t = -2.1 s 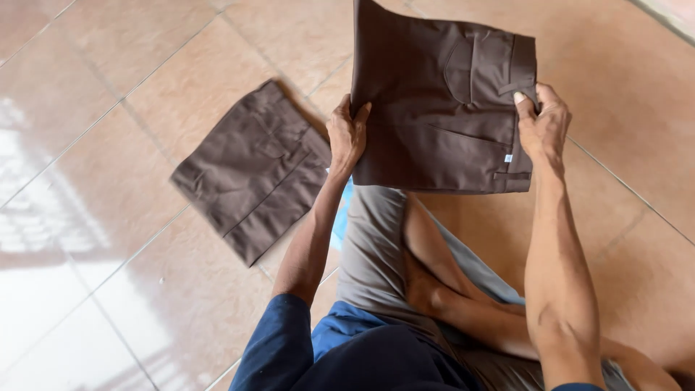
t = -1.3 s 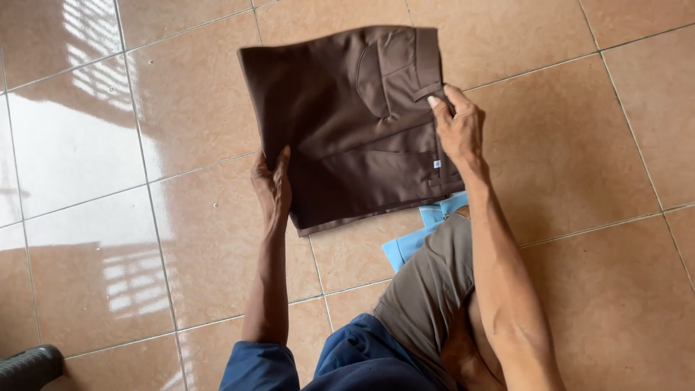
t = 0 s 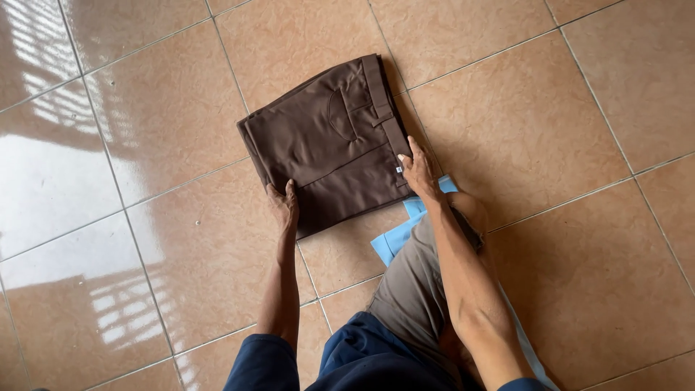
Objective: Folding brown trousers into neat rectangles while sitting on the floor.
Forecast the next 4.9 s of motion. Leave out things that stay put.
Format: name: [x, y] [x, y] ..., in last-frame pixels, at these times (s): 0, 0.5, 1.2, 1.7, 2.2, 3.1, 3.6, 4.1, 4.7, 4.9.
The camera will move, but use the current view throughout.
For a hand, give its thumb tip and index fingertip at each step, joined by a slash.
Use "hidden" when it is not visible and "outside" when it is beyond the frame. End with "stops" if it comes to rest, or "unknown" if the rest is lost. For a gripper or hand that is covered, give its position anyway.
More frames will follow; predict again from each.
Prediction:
folded brown trousers: [329, 147] [408, 262] stops
left hand: [293, 178]/[279, 181] [356, 149]/[316, 137] outside outside outside outside outside outside [656, 358]/[654, 343] [621, 375]/[607, 344]
right hand: [403, 153]/[410, 135] [506, 164]/[541, 142] outside outside outside outside outside outside outside outside

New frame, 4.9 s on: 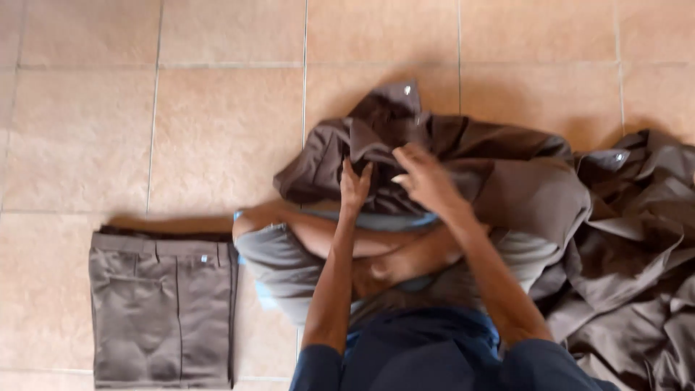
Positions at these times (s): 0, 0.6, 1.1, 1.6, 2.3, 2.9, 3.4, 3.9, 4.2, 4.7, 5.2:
loose brown trousers: [429, 157] [462, 131] [402, 134] [378, 127] [358, 156] [363, 166] [378, 166] [376, 178] [372, 177] [366, 183] [370, 183]
left hand: [369, 174]/[354, 169] [395, 131]/[382, 92] [302, 161]/[287, 146] [317, 162]/[312, 164] [382, 179]/[382, 167] [368, 154]/[351, 155] [357, 154]/[339, 137] [352, 195]/[354, 186] [355, 173]/[341, 163] [342, 180]/[337, 169] [329, 193]/[321, 180]
right hand: [399, 187]/[399, 159] [574, 136]/[581, 156] [375, 272]/[361, 260] [461, 146]/[464, 145] [397, 220]/[394, 219] [444, 164]/[448, 140] [443, 135]/[454, 125] [426, 143]/[442, 130] [427, 161]/[424, 161] [415, 212]/[422, 173] [453, 137]/[461, 125]

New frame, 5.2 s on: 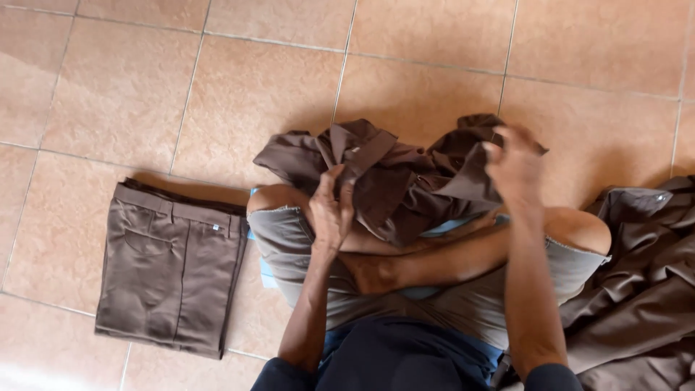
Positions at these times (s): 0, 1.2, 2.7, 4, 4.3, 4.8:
loose brown trousers: [391, 179] [415, 158] [407, 159] [408, 165] [396, 166] [421, 168]
left hand: [348, 183]/[342, 168] [403, 166]/[389, 147] [326, 152]/[329, 162] [454, 170]/[467, 163] [435, 156]/[429, 140] [425, 135]/[425, 123]
right hand: [487, 146]/[498, 134] [459, 197]/[463, 186] [477, 209]/[491, 181] [477, 177]/[472, 163] [450, 182]/[459, 170] [363, 184]/[368, 180]

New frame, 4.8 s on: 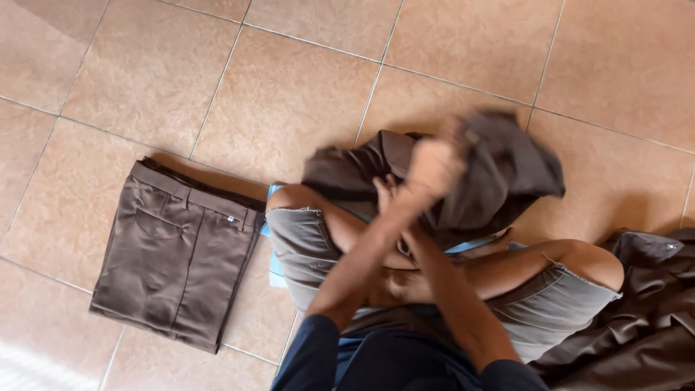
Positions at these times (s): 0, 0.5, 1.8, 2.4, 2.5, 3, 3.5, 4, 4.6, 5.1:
loose brown trousers: [445, 179] [469, 138] [481, 138] [482, 138] [478, 133] [472, 125] [483, 149] [476, 142] [486, 146] [479, 143]
left hand: [459, 148]/[460, 135] [336, 148]/[328, 154] [313, 151]/[293, 157] [317, 150]/[298, 149] [315, 149]/[298, 147] [316, 147]/[305, 151] [306, 140]/[290, 142] stops
right hand: [381, 189]/[386, 185] [469, 207]/[475, 206] [511, 181]/[529, 159] [514, 160]/[514, 140] [498, 139]/[501, 122] [481, 102]/[482, 93] [530, 224]/[533, 217] [466, 187]/[473, 187] [451, 195]/[457, 188] [440, 182]/[438, 169]

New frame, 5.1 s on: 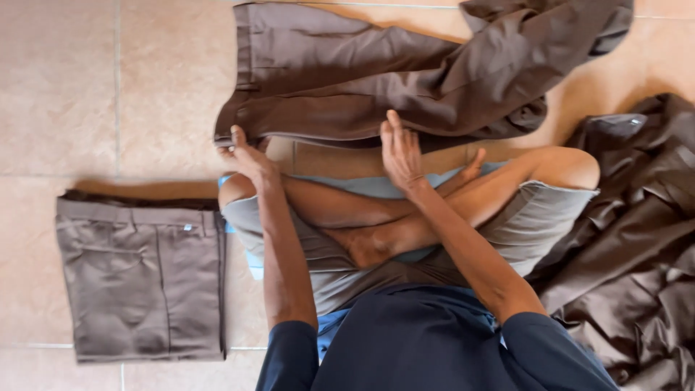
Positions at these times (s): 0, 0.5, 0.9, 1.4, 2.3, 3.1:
loose brown trousers: [418, 81] [417, 87] [416, 84] [419, 79] [427, 74] [375, 84]
left hand: [232, 126]/[220, 134] [227, 127]/[215, 137] [221, 129]/[210, 137] [223, 130]/[213, 136] [383, 137]/[367, 91] [287, 69]/[294, 46]
right hand: [389, 134]/[383, 121] [406, 151]/[405, 148] [430, 144]/[431, 137] [468, 116]/[466, 108] [468, 95]/[466, 95] [425, 112]/[429, 90]

